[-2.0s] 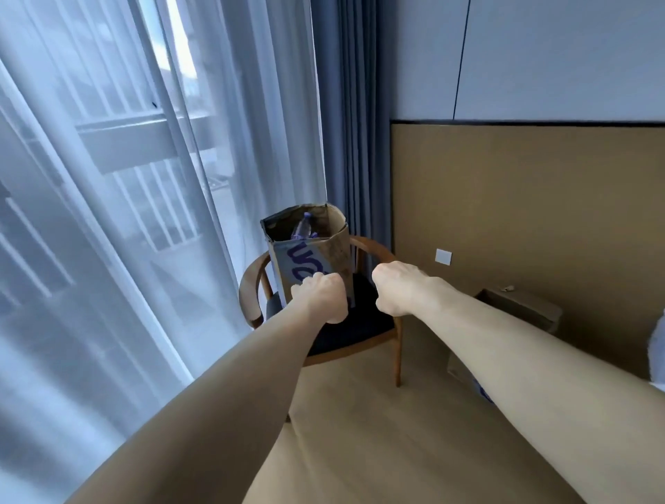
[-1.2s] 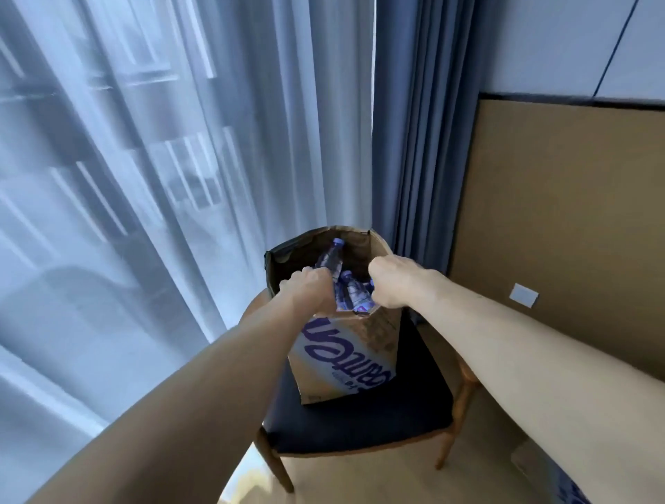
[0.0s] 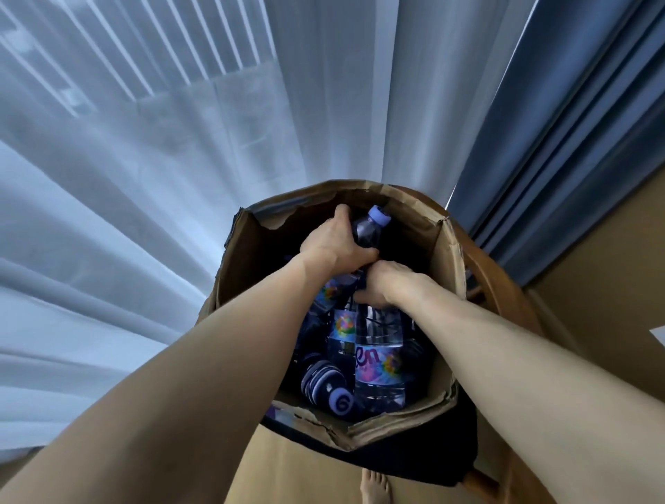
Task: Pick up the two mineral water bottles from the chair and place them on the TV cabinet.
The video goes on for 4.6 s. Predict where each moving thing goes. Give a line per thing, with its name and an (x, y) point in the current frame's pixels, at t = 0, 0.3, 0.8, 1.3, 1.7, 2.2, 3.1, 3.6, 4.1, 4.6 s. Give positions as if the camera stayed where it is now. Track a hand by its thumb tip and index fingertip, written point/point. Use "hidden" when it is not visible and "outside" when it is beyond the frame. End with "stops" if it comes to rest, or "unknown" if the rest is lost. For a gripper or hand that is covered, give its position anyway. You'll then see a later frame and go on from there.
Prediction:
purple-capped water bottle: (345, 270) (333, 278) (308, 313) (76, 380) outside hidden hidden hidden hidden hidden
purple-capped water bottle: (379, 348) (378, 350) (370, 351) (206, 382) hidden hidden hidden hidden hidden hidden
left hand: (375, 249)/(349, 217) (357, 260)/(340, 232) (323, 307)/(315, 282) (86, 341)/(70, 322) unknown
right hand: (356, 295)/(369, 280) (344, 311)/(358, 261) (345, 337)/(353, 298) (187, 298)/(192, 271) outside unknown

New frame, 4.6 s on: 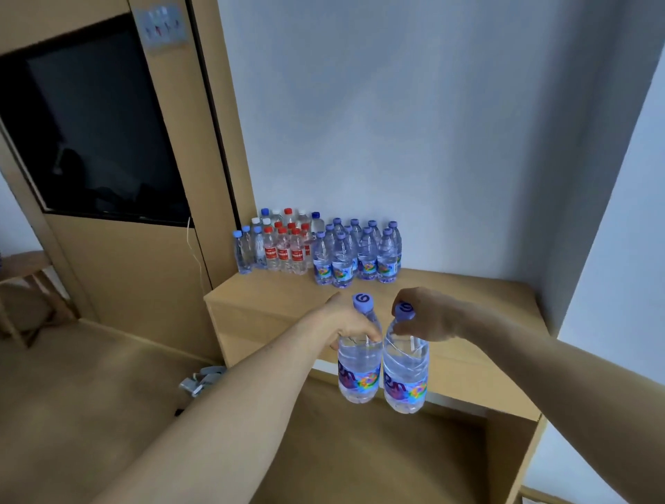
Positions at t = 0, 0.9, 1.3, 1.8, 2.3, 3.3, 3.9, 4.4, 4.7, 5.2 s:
purple-capped water bottle: (359, 353) (353, 254) (362, 249) stops
purple-capped water bottle: (405, 363) (375, 256) (379, 248) (379, 245) (379, 245) (377, 245) stops
left hand: (382, 337)/(378, 327) (370, 263)/(366, 264) (371, 261)/(368, 256) (378, 253)/(366, 254) (363, 255)/(361, 244) (363, 255)/(363, 242) (362, 254)/(364, 242) (363, 249)/(367, 234) (364, 229)/(367, 222) (393, 218)/(400, 214)
right hand: (391, 327)/(395, 313) (375, 257)/(375, 252) (381, 250)/(381, 247) (380, 246)/(381, 242) (384, 250)/(382, 244) (378, 251)/(385, 244) (376, 250)/(384, 243) (375, 250)/(385, 239) (380, 233)/(387, 227) (410, 222)/(418, 218)

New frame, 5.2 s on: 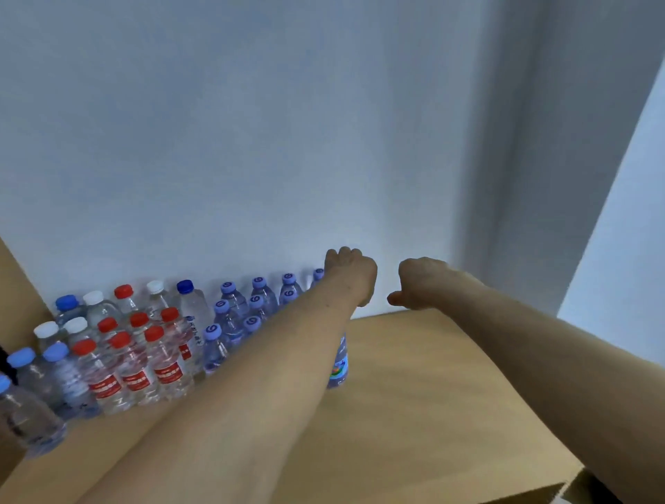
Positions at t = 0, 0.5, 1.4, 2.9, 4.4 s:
left hand: (355, 285)/(359, 273) (589, 374)/(600, 348) unknown
right hand: (394, 292)/(408, 286) outside unknown

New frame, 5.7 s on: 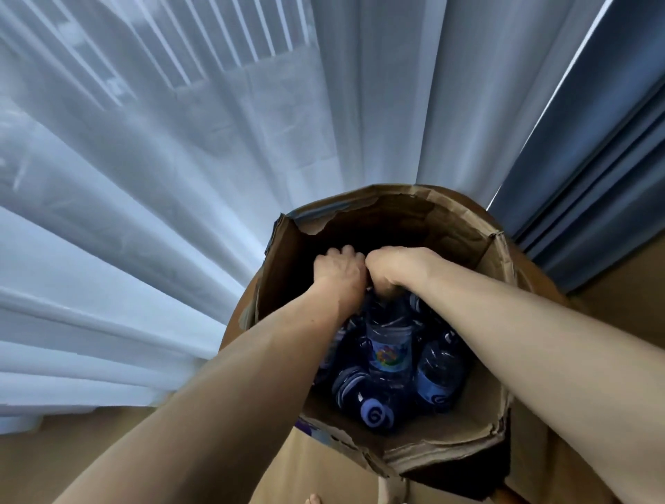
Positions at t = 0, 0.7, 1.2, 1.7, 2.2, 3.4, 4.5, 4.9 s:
purple-capped water bottle: hidden (338, 331) (331, 352) (79, 483) hidden hidden hidden hidden
purple-capped water bottle: (389, 338) (376, 344) (373, 363) outside hidden hidden hidden hidden
left hand: (359, 297)/(355, 255) (348, 351)/(337, 301) (342, 351)/(330, 303) (152, 407)/(129, 361) unknown
right hand: (380, 298)/(380, 281) (348, 345)/(355, 303) (358, 358)/(358, 312) (217, 387)/(196, 375) unknown

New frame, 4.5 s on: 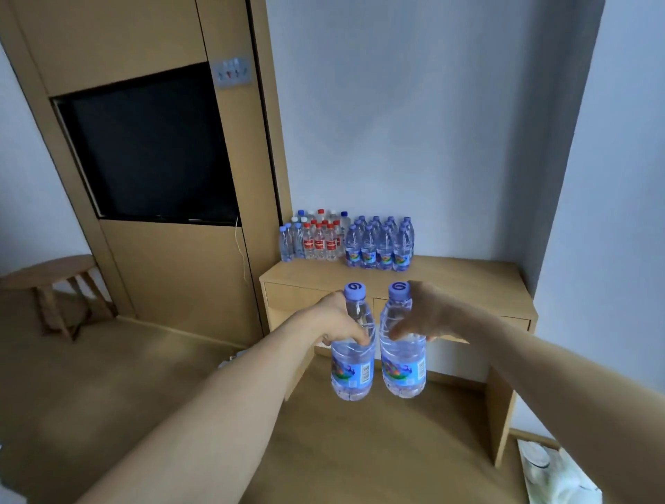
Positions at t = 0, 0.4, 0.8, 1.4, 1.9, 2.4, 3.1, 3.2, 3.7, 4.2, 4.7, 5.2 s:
purple-capped water bottle: (353, 346) (349, 292) (342, 263) (344, 253) (349, 250) (349, 252) (348, 252) (348, 252) (348, 250) (343, 242) stops
purple-capped water bottle: (403, 344) (382, 289) (363, 259) (361, 251) (363, 250) (362, 250) (361, 248) (361, 248) (361, 248) (358, 245) hidden hidden
left hand: (368, 339)/(366, 322) (359, 284)/(357, 275) (350, 257)/(347, 247) (349, 251)/(350, 242) (354, 249)/(353, 242) (355, 253)/(349, 244) (354, 252)/(349, 245) (353, 253)/(348, 244) (353, 251)/(348, 245) (346, 251)/(343, 252) (380, 201)/(379, 199) (436, 199)/(447, 200)
right hand: (385, 337)/(392, 307) (370, 284)/(374, 266) (356, 258)/(363, 244) (357, 251)/(362, 242) (362, 252)/(364, 243) (360, 253)/(369, 245) (357, 249)/(368, 243) (358, 249)/(368, 243) (360, 249)/(370, 242) (363, 244)/(373, 241) (390, 202)/(402, 198) (443, 204)/(446, 203)

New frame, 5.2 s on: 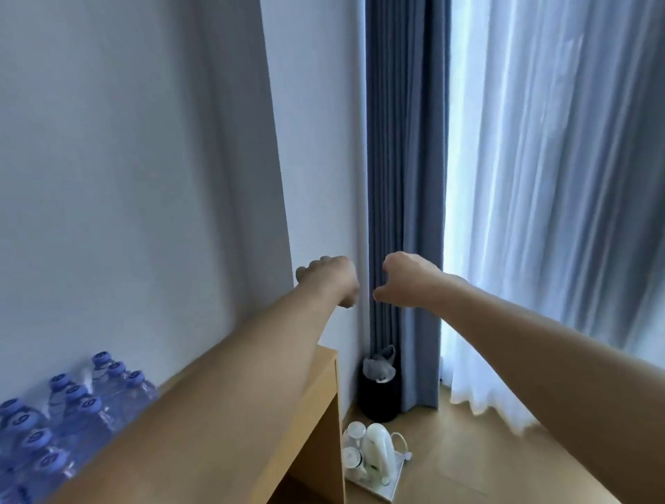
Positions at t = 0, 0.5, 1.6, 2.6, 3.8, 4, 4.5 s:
left hand: (334, 290)/(337, 284) (626, 313)/(630, 301) outside unknown
right hand: (381, 291)/(389, 287) outside outside unknown

